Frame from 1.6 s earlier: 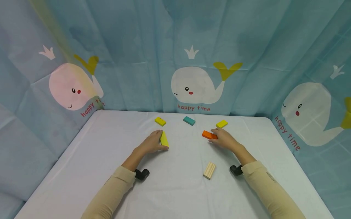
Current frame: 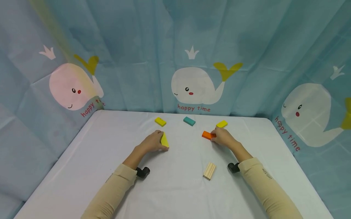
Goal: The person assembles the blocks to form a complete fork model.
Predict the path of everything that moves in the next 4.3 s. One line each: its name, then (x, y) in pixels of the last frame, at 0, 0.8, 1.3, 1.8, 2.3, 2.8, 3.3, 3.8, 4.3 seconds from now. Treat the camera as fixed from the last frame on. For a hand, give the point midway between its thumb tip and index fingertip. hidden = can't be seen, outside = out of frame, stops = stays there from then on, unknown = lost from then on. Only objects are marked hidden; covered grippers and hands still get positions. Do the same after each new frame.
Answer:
long yellow block: (165, 141) (167, 141) (177, 144) (185, 146) stops
left hand: (162, 141) (165, 142) (176, 145) (184, 148) stops

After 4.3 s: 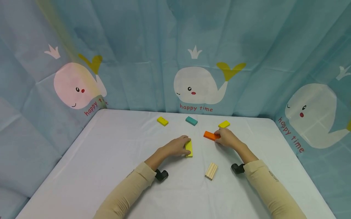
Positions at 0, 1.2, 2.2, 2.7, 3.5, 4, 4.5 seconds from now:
long orange block: (213, 137) (198, 135) (189, 135) stops
right hand: (211, 139) (196, 136) (187, 137) stops

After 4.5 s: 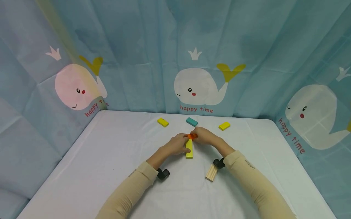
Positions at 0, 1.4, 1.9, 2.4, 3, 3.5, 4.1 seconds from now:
right hand: (189, 139) (204, 162) (206, 174) (207, 177) stops

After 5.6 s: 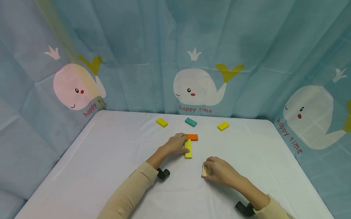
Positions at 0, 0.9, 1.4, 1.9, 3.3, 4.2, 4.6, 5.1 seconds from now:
natural wood block: (206, 170) (193, 165) (190, 165) stops
right hand: (202, 173) (190, 169) (185, 168) (184, 170) (186, 169) (199, 151) (206, 139) (213, 132)

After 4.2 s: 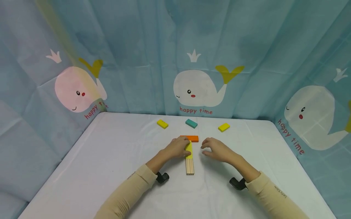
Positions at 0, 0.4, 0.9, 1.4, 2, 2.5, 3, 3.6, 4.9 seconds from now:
short yellow block: (224, 127) (224, 127) (224, 127) (223, 127) (223, 127) (223, 126) (223, 126) (223, 127) (205, 125)
right hand: (199, 153) (207, 140) (213, 133) (219, 128) (220, 128) (221, 129) (220, 128) (221, 128) (201, 127)

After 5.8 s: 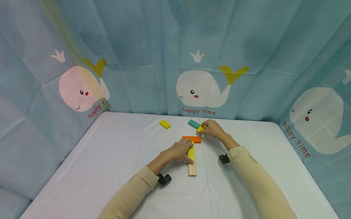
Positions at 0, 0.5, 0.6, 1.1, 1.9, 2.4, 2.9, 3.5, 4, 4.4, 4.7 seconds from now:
right hand: (197, 130) (195, 132) (195, 133) (195, 133) (195, 133) (196, 133) (196, 133) (196, 133) (197, 128) (195, 125) (192, 125)

